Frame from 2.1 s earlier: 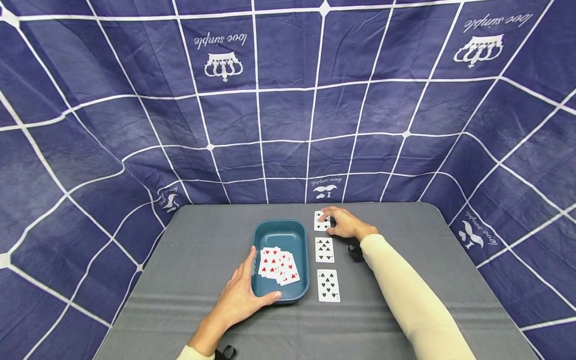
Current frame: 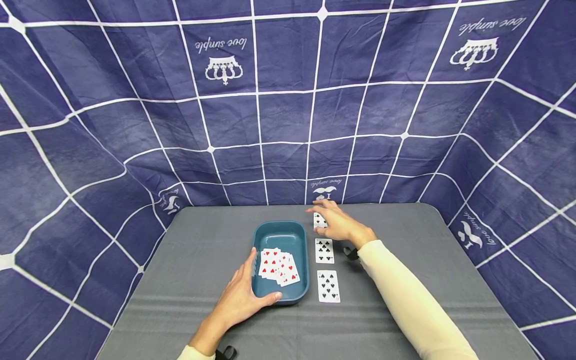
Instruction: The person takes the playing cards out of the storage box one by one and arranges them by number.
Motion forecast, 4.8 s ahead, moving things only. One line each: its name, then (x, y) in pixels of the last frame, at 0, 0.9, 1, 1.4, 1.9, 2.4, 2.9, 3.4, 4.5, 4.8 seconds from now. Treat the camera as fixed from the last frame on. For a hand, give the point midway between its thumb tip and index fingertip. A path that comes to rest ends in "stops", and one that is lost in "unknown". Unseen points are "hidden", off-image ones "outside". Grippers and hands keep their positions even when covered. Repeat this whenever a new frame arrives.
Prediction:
right hand: (308, 222) (273, 236) (269, 239) (260, 256) (260, 269) (260, 271) (261, 272) (261, 270) (263, 263) (265, 259)

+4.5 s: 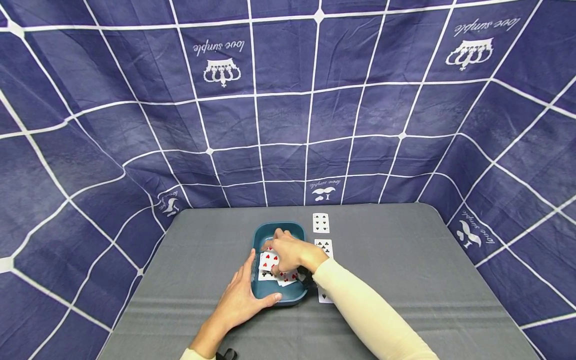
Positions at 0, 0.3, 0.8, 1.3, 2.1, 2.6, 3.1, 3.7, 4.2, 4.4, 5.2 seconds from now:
six of hearts playing card: (269, 261) (272, 257) (280, 248) (292, 235) (318, 228) (332, 227) (343, 223) stops
right hand: (263, 264) (265, 260) (272, 251) (288, 241) (318, 238) (332, 234) (341, 230) (343, 230) (342, 231) (343, 229) (340, 225)

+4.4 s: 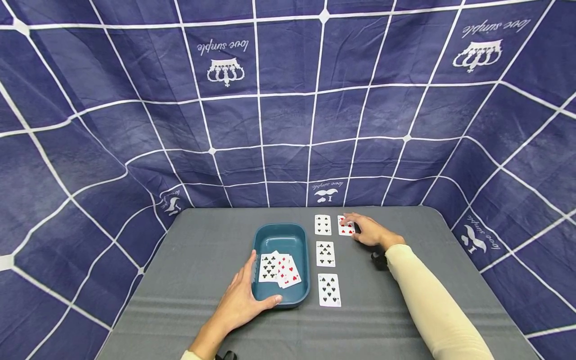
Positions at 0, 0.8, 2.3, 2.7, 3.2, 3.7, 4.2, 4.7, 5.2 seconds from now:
right hand: (345, 231) (342, 227) (287, 243) (269, 251) (260, 267) (261, 272) (261, 274) (260, 271) (261, 265)

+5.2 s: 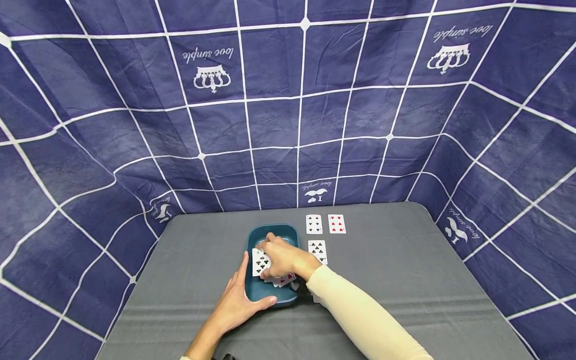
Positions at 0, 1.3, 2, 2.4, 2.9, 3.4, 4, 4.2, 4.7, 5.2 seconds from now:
eight of clubs playing card: (262, 262) (289, 260) (299, 262) (310, 263) (325, 266) (339, 271) (350, 280) (352, 283) stops
right hand: (253, 266) (281, 263) (293, 265) (304, 265) (319, 268) (333, 275) (343, 286) (346, 289) stops

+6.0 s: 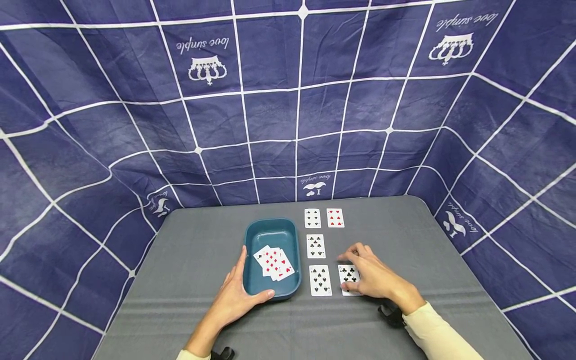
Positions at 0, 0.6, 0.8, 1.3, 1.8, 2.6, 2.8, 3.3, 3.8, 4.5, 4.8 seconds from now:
right hand: (337, 276) (321, 264) (313, 263) (285, 259) (262, 259) (258, 270) (260, 271) stops

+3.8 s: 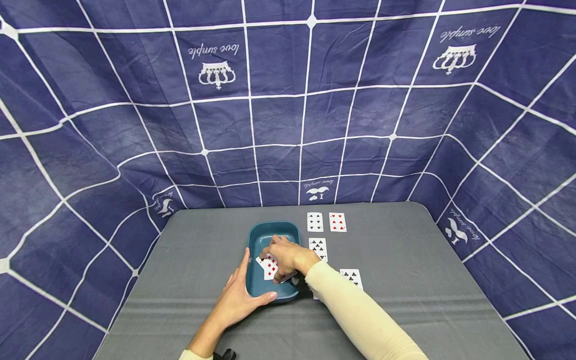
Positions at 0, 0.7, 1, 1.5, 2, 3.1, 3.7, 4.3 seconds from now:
seven of diamonds playing card: (273, 266) (273, 267) (273, 268) (272, 270) (270, 271) (270, 267) (274, 255) (285, 251)
right hand: (262, 275) (266, 276) (264, 276) (264, 277) (263, 279) (261, 277) (264, 262) (281, 259)

